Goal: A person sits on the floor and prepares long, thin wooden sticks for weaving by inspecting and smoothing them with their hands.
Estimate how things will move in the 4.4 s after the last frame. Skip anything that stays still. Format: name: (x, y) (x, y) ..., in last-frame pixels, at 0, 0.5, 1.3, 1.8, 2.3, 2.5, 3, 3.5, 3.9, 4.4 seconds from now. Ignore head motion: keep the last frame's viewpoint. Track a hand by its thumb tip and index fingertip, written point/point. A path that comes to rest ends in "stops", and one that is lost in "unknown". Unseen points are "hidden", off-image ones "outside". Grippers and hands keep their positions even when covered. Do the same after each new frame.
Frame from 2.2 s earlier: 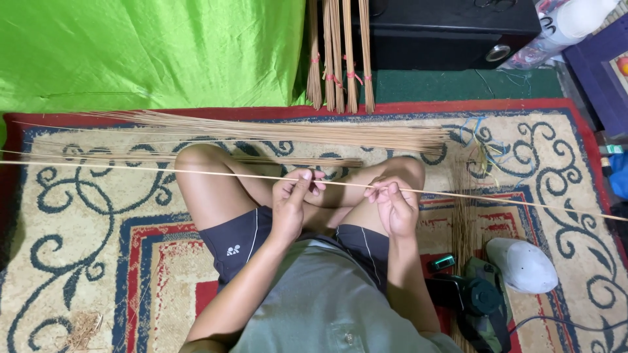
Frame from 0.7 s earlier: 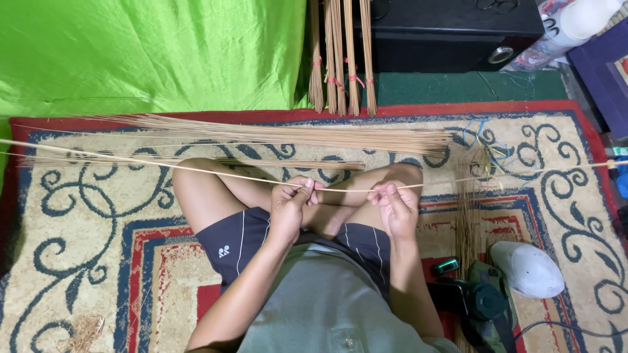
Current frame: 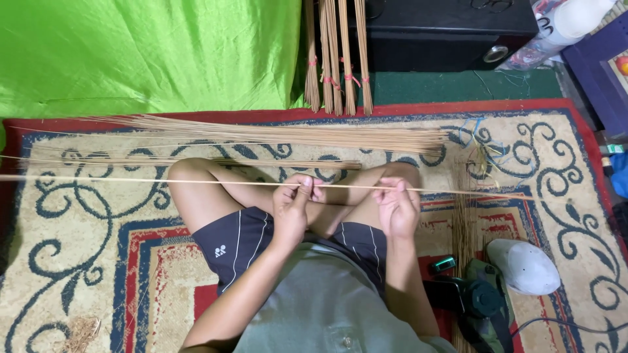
long thin wooden stick: (275, 183) (286, 187) (280, 190) (292, 186) (306, 182) (314, 191) (317, 189) (324, 187) (321, 181) (319, 191)
left hand: (311, 177)/(324, 180) (313, 181)/(326, 186) (318, 180)/(329, 188) (321, 180)/(333, 185) (308, 177)/(323, 179) (318, 182)/(330, 190) (318, 181)/(327, 188) (301, 175)/(318, 183) (294, 175)/(310, 178) (309, 181)/(323, 187)
right hand: (401, 184)/(386, 179) (386, 189)/(371, 188) (413, 183)/(397, 185) (399, 185)/(382, 185) (419, 186)/(408, 183) (410, 189)/(395, 193) (392, 188)/(378, 190) (401, 185)/(386, 187) (410, 184)/(398, 182) (385, 186)/(369, 186)

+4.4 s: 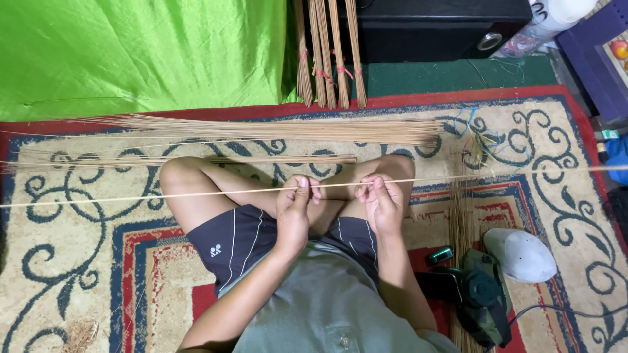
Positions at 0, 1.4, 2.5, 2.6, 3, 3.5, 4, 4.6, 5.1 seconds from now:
long thin wooden stick: (314, 186) (276, 181) (291, 179) (289, 183) (302, 177) (311, 185) (317, 180) (294, 142) (287, 141)
left hand: (303, 177)/(318, 182) (311, 175)/(324, 178) (299, 175)/(311, 175) (314, 180)/(324, 183) (297, 173)/(311, 174) (316, 181)/(329, 185) (291, 172)/(305, 176) (277, 133)/(288, 138) (282, 133)/(288, 136)
right hand: (380, 179)/(365, 180) (425, 175)/(409, 176) (416, 178)/(403, 176) (389, 180)/(373, 182) (414, 177)/(398, 176) (393, 183)/(371, 185) (396, 177)/(379, 176) (374, 147)/(365, 145) (371, 142)/(358, 143)

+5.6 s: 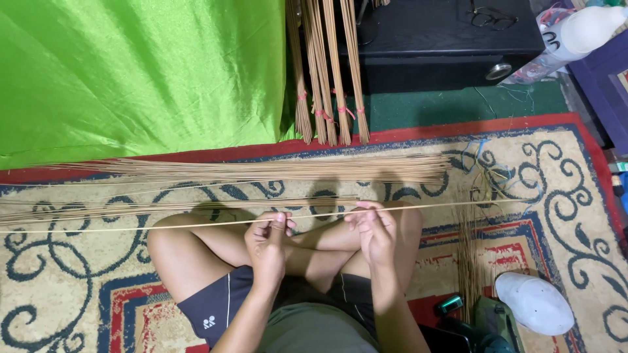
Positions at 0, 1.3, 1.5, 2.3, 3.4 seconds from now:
long thin wooden stick: (269, 220) (245, 230) (245, 236) (236, 238) (267, 230)
left hand: (281, 212)/(291, 215) (295, 223)/(305, 223) (303, 224)/(314, 228) (310, 229)/(317, 233) (300, 222)/(313, 226)
right hand: (371, 213)/(360, 205) (393, 215)/(383, 214) (388, 217)/(380, 221) (389, 222)/(371, 227) (385, 225)/(371, 227)

